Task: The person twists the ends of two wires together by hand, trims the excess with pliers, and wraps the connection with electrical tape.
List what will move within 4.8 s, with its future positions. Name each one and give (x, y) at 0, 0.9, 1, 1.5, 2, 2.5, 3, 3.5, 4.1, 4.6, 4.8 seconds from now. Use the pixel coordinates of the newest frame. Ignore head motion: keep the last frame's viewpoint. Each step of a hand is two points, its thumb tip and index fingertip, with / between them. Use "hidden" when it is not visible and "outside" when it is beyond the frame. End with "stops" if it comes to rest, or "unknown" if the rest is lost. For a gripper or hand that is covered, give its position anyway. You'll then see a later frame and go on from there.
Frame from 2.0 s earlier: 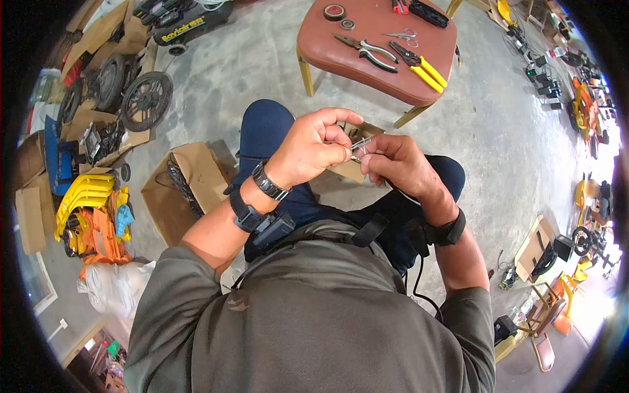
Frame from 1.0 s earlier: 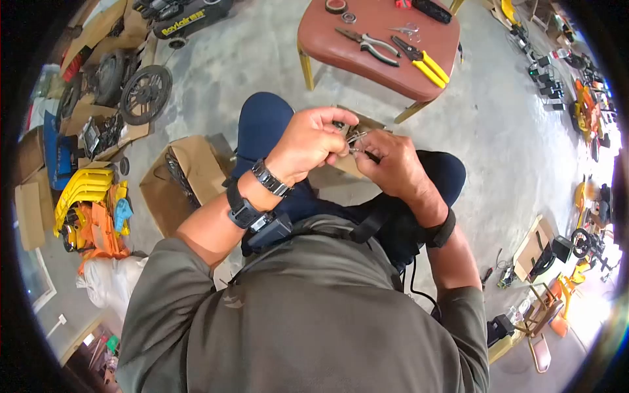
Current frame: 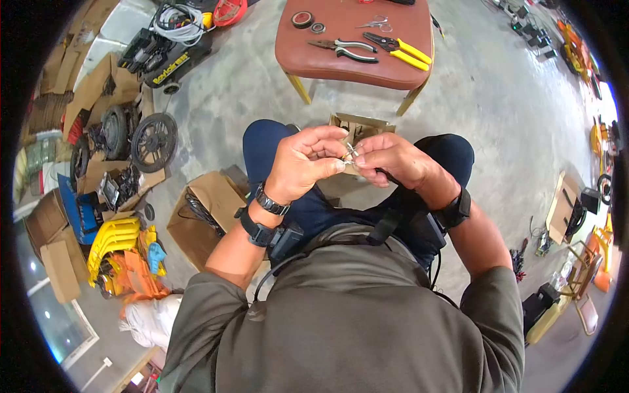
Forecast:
spliced black cables with blue and yellow connectors: (352, 160) (325, 148) (323, 147) (326, 147) (334, 154) (333, 155) (338, 149) (344, 144) (345, 145) (345, 151) (344, 153)
left hand: (341, 165)/(342, 132) (316, 153)/(309, 117) (311, 147)/(307, 117) (312, 147)/(311, 129) (321, 154)/(319, 126) (321, 156)/(317, 126) (321, 149)/(322, 125) (323, 149)/(325, 120) (328, 150)/(330, 123) (329, 150)/(332, 131) (327, 152)/(332, 135)
right hand: (358, 161)/(364, 170) (333, 156)/(339, 156) (331, 153)/(337, 150) (335, 142)/(334, 150) (344, 149)/(339, 169) (342, 154)/(343, 164) (348, 142)/(346, 155) (358, 145)/(353, 149) (357, 144)/(352, 151) (384, 112)/(381, 106) (394, 77)/(390, 64)

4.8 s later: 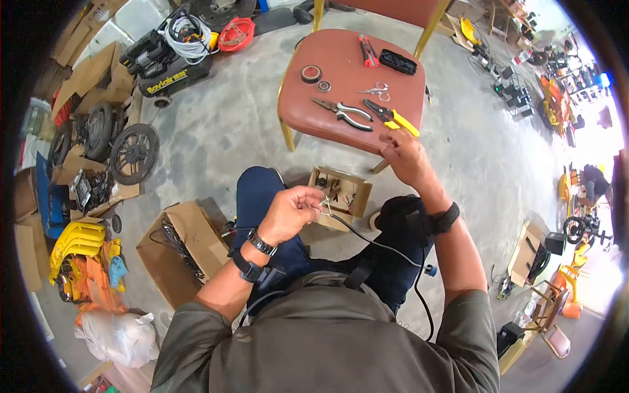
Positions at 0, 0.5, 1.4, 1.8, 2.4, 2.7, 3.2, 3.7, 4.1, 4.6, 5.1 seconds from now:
spliced black cables with blue and yellow connectors: (331, 214) (326, 208) (349, 212) (350, 213) (346, 215) (345, 216) (343, 212) (344, 210) (345, 209) (348, 211) (347, 217)
needle-nose pliers with gray and black handles: (342, 112) (344, 118) (364, 244) (360, 246) (372, 233) (371, 233) (366, 237) (363, 238) (362, 236) (363, 234) (358, 224)
left hand: (317, 212)/(322, 196) (312, 211)/(318, 193) (340, 210)/(342, 193) (342, 211)/(348, 195) (338, 212)/(350, 189) (337, 212)/(353, 190) (330, 211)/(334, 191) (334, 205)/(337, 187) (334, 205)/(336, 188) (334, 209)/(338, 191) (334, 214)/(336, 197)
right hand: (386, 150)/(385, 137) (357, 128)/(355, 111) (366, 260)/(359, 248) (362, 264)/(357, 250) (371, 251)/(370, 230) (371, 249)/(368, 234) (366, 250)/(363, 235) (364, 251)/(366, 226) (362, 250)/(364, 224) (359, 247)/(364, 220) (353, 228)/(357, 214)

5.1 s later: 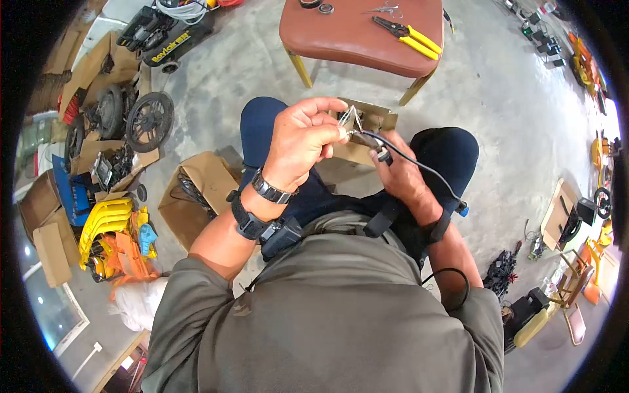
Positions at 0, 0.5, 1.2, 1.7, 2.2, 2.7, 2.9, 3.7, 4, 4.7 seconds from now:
spliced black cables with blue and yellow connectors: (360, 133) (356, 124) (359, 131) (365, 136) (365, 136) (368, 137) (357, 124) (365, 117) (365, 114) (364, 120)
needle-nose pliers with gray and black handles: (379, 149) (372, 165) (392, 168) (393, 172) (397, 175) (392, 175) (384, 157) (371, 143) (374, 148) (377, 143)
left hand: (342, 128)/(345, 110) (341, 122)/(340, 100) (347, 128)/(350, 105) (353, 137)/(361, 113) (357, 141)/(366, 118) (356, 140)/(366, 121) (346, 129)/(354, 109) (346, 115)/(346, 93) stops
right hand: (373, 154)/(376, 136) (369, 179)/(372, 173) (390, 185)/(393, 180) (389, 184)/(395, 193) (391, 184)/(398, 192) (386, 185)/(392, 193) (376, 174)/(384, 174) (364, 156)/(371, 140) (370, 161)/(373, 146) (371, 152)/(374, 128)

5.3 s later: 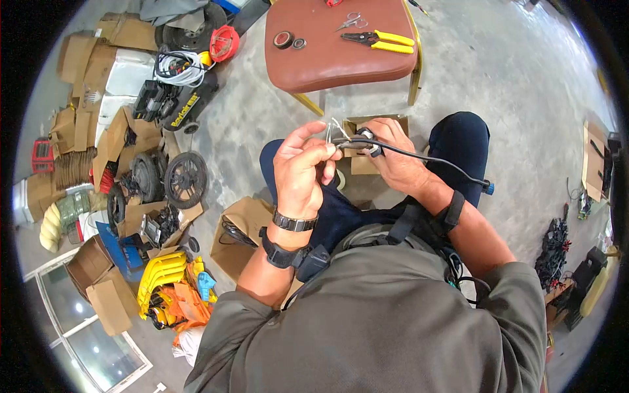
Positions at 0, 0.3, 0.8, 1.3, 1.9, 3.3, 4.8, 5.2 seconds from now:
spliced black cables with blue and yellow connectors: (347, 140) (351, 144) (357, 134) (363, 140) (358, 139) (364, 144) (368, 147) (370, 148)
needle-nose pliers with gray and black handles: (364, 141) (363, 144) (368, 150) (380, 155) (382, 171) (388, 166) (386, 173) (390, 176)
left hand: (328, 146)/(323, 124) (331, 151)/(328, 129) (336, 142)/(329, 122) (346, 145)/(340, 125) (342, 143)/(336, 124) (347, 150)/(341, 130) (352, 156)/(347, 135) (354, 157)/(348, 137)
right hand: (372, 151)/(366, 128) (370, 149)/(363, 127) (366, 165)/(368, 144) (378, 169)/(376, 143) (385, 186)/(384, 173) (390, 180)/(397, 167) (387, 186)/(398, 176) (389, 191)/(395, 176)

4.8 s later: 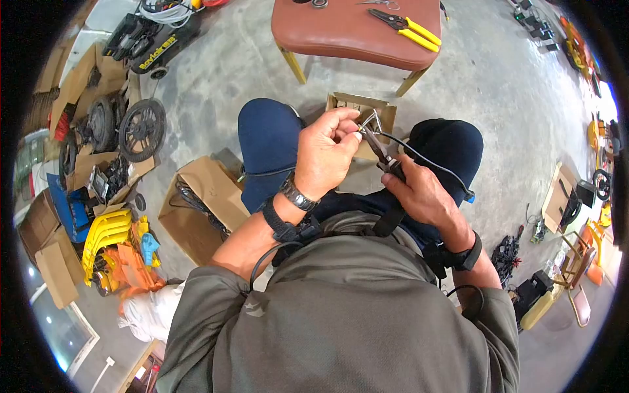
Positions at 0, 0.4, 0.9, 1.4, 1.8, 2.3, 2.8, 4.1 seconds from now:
spliced black cables with blue and yellow connectors: (376, 132) (378, 133) (381, 136) (378, 138) (381, 139) (380, 131) (386, 135) (400, 142)
needle-nose pliers with gray and black handles: (387, 163) (387, 167) (392, 172) (392, 171) (395, 166) (404, 158) (400, 166) (396, 142)
left hand: (357, 137)/(356, 113) (358, 138)/(357, 115) (361, 139)/(364, 118) (359, 138)/(365, 118) (359, 142)/(370, 123) (362, 146)/(374, 127) (363, 136)/(370, 119) (371, 145)/(371, 118)
right hand: (387, 177)/(397, 169) (385, 182)/(391, 167) (387, 188)/(393, 187) (385, 185)/(395, 200) (393, 180)/(401, 191) (402, 167)/(415, 179) (396, 179)/(402, 192) (391, 154)/(402, 123)

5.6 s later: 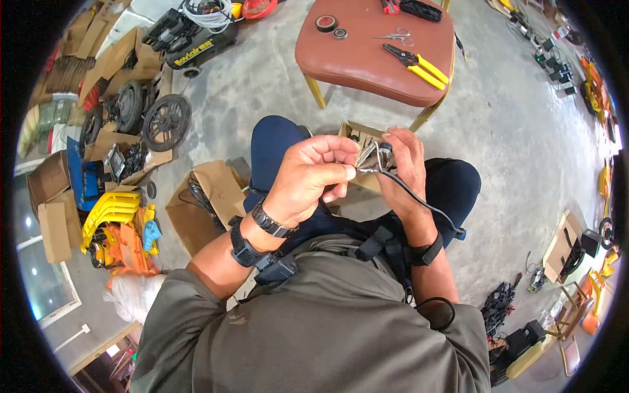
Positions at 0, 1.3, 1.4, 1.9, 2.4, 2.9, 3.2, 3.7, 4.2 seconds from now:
spliced black cables with blue and yellow connectors: (371, 170) (369, 150) (368, 151) (368, 165) (369, 161) (370, 158) (371, 156) (367, 156) (363, 157)
needle-nose pliers with gray and black handles: (383, 155) (368, 179) (370, 178) (375, 153) (379, 145) (377, 141) (380, 138) (371, 141) (366, 144)
left hand: (350, 169)/(355, 149) (352, 151)/(352, 132) (351, 155)/(352, 135) (346, 164)/(350, 142) (347, 161)/(350, 140) (348, 158)/(352, 137) (349, 158)/(353, 137) (346, 157)/(351, 136) (340, 160)/(345, 133)
right hand: (380, 163)/(387, 138) (353, 187)/(363, 161) (353, 186)/(363, 161) (360, 167)/(376, 136) (370, 155)/(380, 126) (374, 153)/(379, 125) (374, 145)/(382, 119) (374, 149)/(374, 124) (371, 151)/(371, 126)

